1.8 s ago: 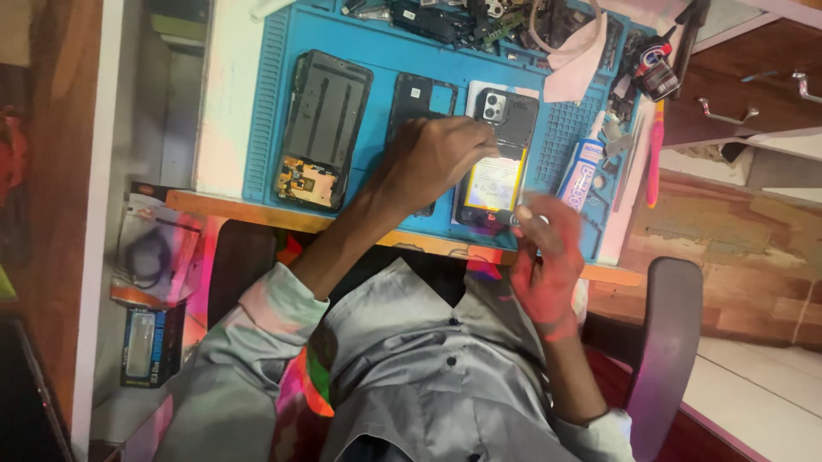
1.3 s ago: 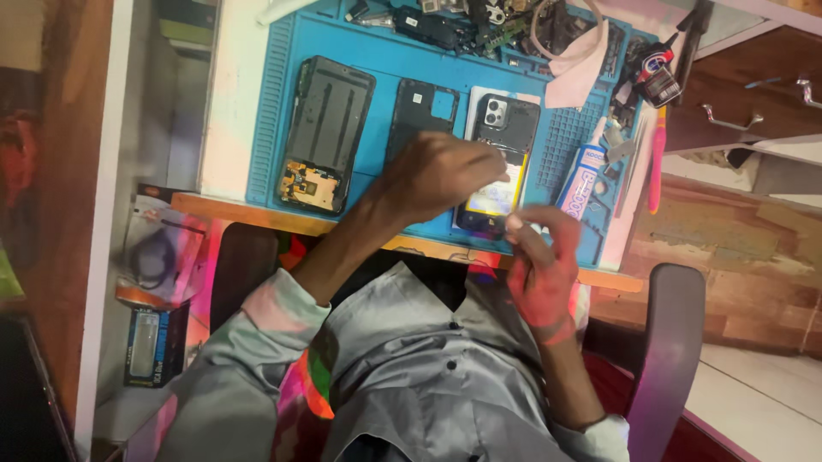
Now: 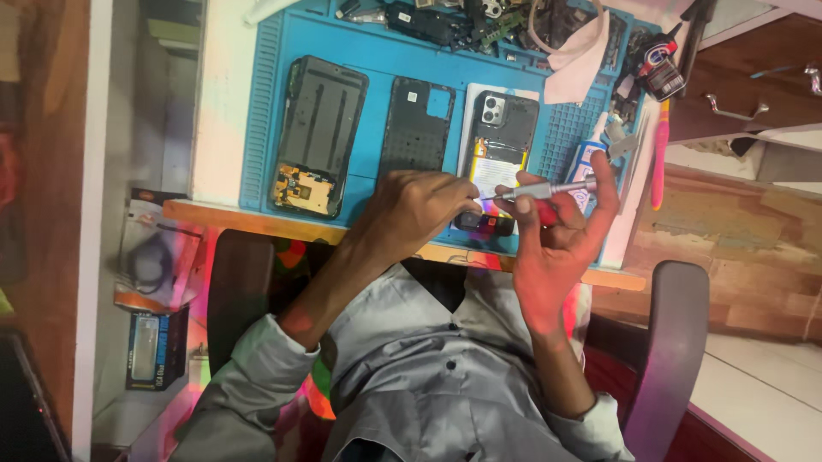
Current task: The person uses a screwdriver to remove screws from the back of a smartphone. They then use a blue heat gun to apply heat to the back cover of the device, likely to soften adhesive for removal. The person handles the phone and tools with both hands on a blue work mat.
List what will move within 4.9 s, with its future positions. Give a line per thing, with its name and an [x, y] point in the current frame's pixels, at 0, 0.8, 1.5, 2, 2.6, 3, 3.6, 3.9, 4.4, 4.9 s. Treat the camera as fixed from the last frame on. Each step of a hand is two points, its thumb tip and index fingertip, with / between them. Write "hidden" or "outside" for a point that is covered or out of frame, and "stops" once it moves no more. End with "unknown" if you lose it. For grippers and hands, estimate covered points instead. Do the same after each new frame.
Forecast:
silver precision screwdriver: [539, 190] [534, 193] [534, 192] [553, 222] [539, 228] [530, 235] [527, 235] [528, 241] [523, 238] [535, 222]
left hand: [476, 209]/[470, 195] [472, 207]/[467, 201] [475, 204]/[468, 198] [466, 205]/[468, 198] [459, 202]/[466, 196] [457, 198]/[457, 198] [467, 208]/[469, 206] [467, 208]/[478, 200] [478, 229]/[469, 216] [477, 230]/[468, 215]
right hand: [522, 200]/[599, 157] [517, 202]/[595, 159] [517, 201]/[593, 158] [538, 228]/[606, 189] [530, 243]/[580, 207] [533, 248]/[543, 224] [529, 246]/[535, 223] [533, 248]/[528, 234] [534, 246]/[525, 228] [521, 233]/[585, 202]

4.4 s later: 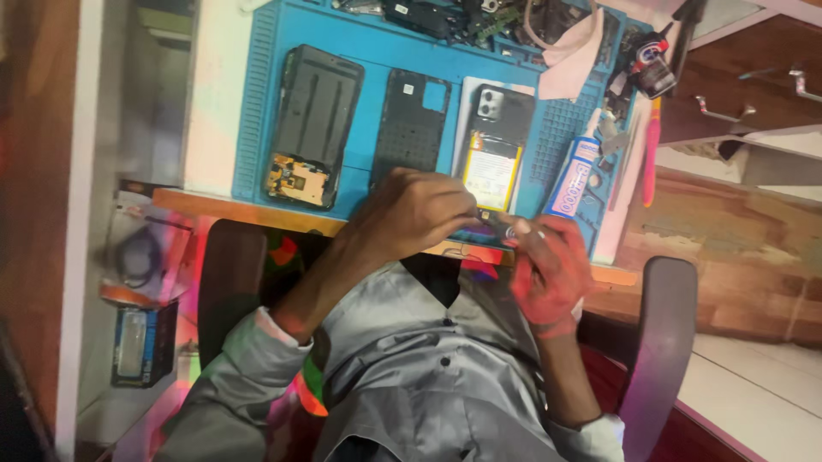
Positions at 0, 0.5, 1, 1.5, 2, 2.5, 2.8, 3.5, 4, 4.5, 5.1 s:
silver precision screwdriver: [516, 232] [528, 215] [517, 209] [544, 216] [547, 218] [540, 216] [537, 217] [535, 223] [536, 217] [531, 222] [527, 224]
left hand: [472, 223]/[464, 210] [471, 225]/[462, 209] [466, 219]/[461, 207] [469, 234]/[466, 204] [471, 235]/[483, 188] stops
right hand: [527, 240]/[519, 222] [515, 227]/[578, 195] [506, 221]/[576, 180] [532, 226]/[604, 199] [533, 230]/[598, 190] [535, 228]/[592, 189] [534, 230]/[581, 195] [533, 234]/[573, 205] [537, 230]/[584, 194] [537, 229]/[544, 209] [522, 234]/[538, 215]

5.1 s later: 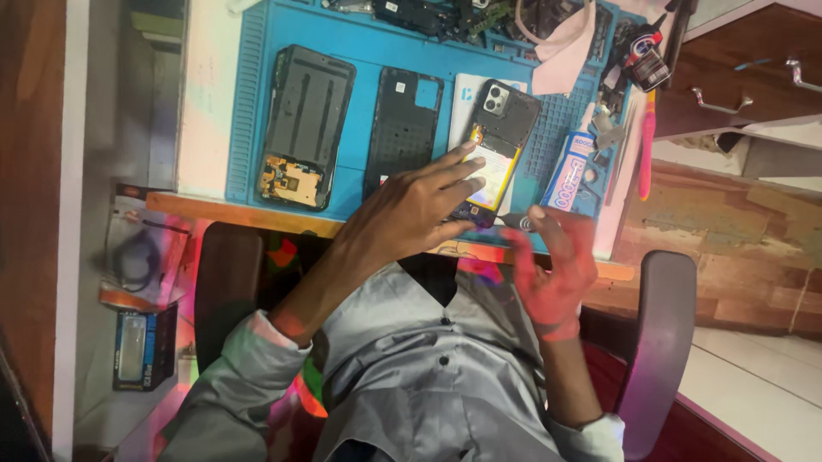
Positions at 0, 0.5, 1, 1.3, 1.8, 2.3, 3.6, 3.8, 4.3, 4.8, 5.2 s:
silver precision screwdriver: [527, 222] [525, 222] [534, 214] [536, 214] [548, 198] [456, 114] [480, 114] [476, 118] [477, 118] [488, 117] [484, 117]
left hand: [466, 231]/[476, 185] [469, 231]/[475, 184] [476, 230]/[475, 179] [477, 231]/[475, 180] [482, 224]/[478, 177] [369, 81]/[362, 70] [430, 160]/[418, 119] [428, 154]/[416, 135] [424, 147]/[420, 133] stops
right hand: [521, 232]/[537, 213] [533, 234]/[530, 218] [537, 225]/[538, 201] [540, 229]/[537, 202] [542, 208]/[592, 164] [438, 136]/[480, 68] [470, 127]/[529, 71] [465, 129]/[526, 73] [471, 127]/[530, 73] [477, 126]/[541, 75] [475, 128]/[540, 75]

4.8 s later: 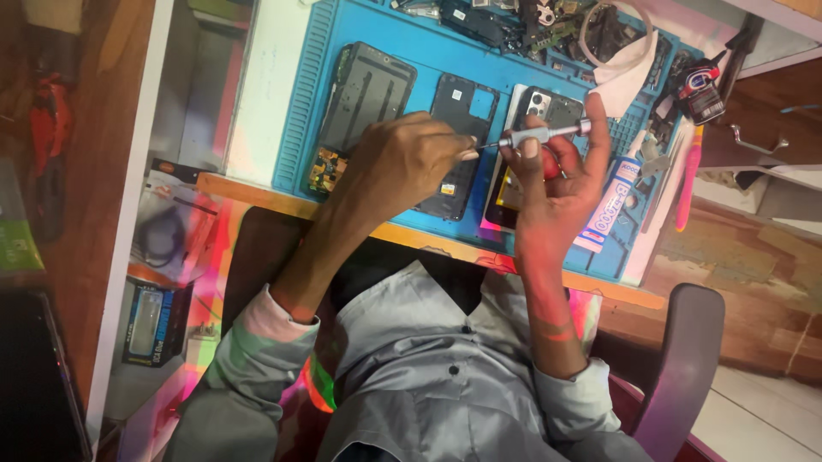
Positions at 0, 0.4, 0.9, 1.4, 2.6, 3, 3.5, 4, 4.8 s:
silver precision screwdriver: [536, 135] [532, 135] [535, 136] [533, 137] [593, 231] [594, 232] [579, 241] [594, 229] [588, 223]
left hand: [466, 153]/[469, 139] [463, 154]/[470, 139] [468, 157]/[472, 138] [463, 159]/[465, 141] [493, 216]/[502, 209] [492, 217]/[502, 208] [494, 216]/[503, 207] [489, 225]/[503, 211] [501, 242]/[522, 224]
right hand: [525, 143]/[593, 100] [522, 145]/[593, 100] [523, 145]/[596, 102] [521, 146]/[597, 102] [578, 235]/[649, 209] [581, 236]/[654, 210] [565, 248]/[620, 228] [580, 226]/[650, 198] [576, 217]/[637, 187]

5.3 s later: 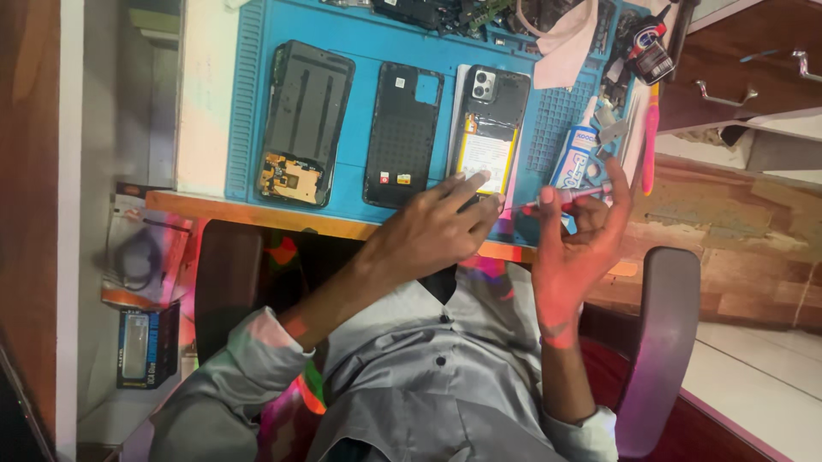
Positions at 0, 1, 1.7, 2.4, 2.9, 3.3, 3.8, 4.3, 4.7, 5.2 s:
silver precision screwdriver: [563, 196] [560, 197] [540, 219] [546, 233] [556, 224] [549, 219] [529, 214] [509, 198] [488, 204] [499, 218]
left hand: [470, 227]/[484, 211] [472, 225]/[485, 209] [472, 220]/[486, 204] [479, 239]/[503, 218] [495, 225]/[514, 220] [489, 217]/[508, 212] [462, 204]/[487, 193] [421, 188]/[439, 174] [402, 194]/[409, 178] [411, 192]/[423, 177]
right hand: [546, 190]/[609, 156] [541, 190]/[603, 162] [541, 228]/[556, 207] [552, 253]/[557, 221] [560, 241]/[561, 214] [551, 224]/[547, 212] [535, 223]/[535, 202] [489, 214]/[509, 185] [479, 218]/[489, 187] [502, 224]/[507, 198]

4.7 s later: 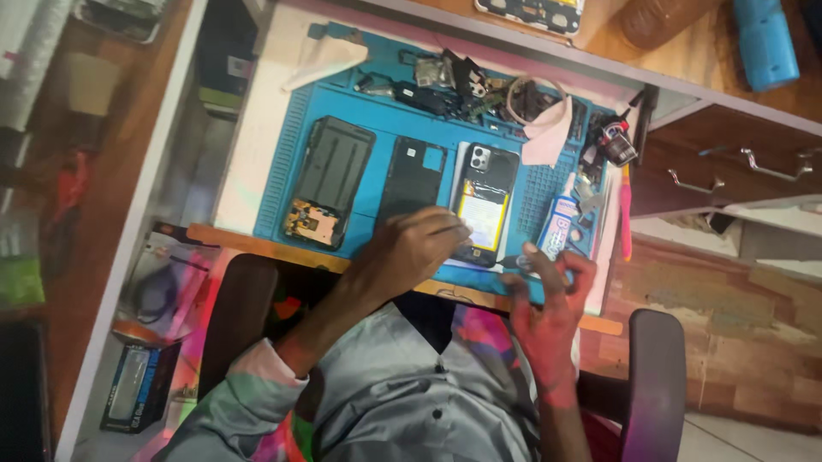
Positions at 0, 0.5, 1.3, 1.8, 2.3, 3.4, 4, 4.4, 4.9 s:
silver precision screwdriver: [527, 263] [535, 274] [565, 247] [542, 239] [539, 238] [533, 250] stops
left hand: [458, 246]/[465, 234] [464, 246]/[476, 235] [480, 252]/[490, 240] [483, 252]/[491, 241] [486, 253]/[490, 243] [467, 236]/[478, 225] [466, 237]/[475, 228] stops
right hand: [517, 276]/[529, 248] [537, 282]/[543, 257] [548, 253]/[614, 221] [531, 243]/[595, 209] [529, 241]/[591, 207] [528, 257]/[567, 220] [525, 254]/[562, 220] [526, 258]/[563, 222] [521, 259]/[557, 226]

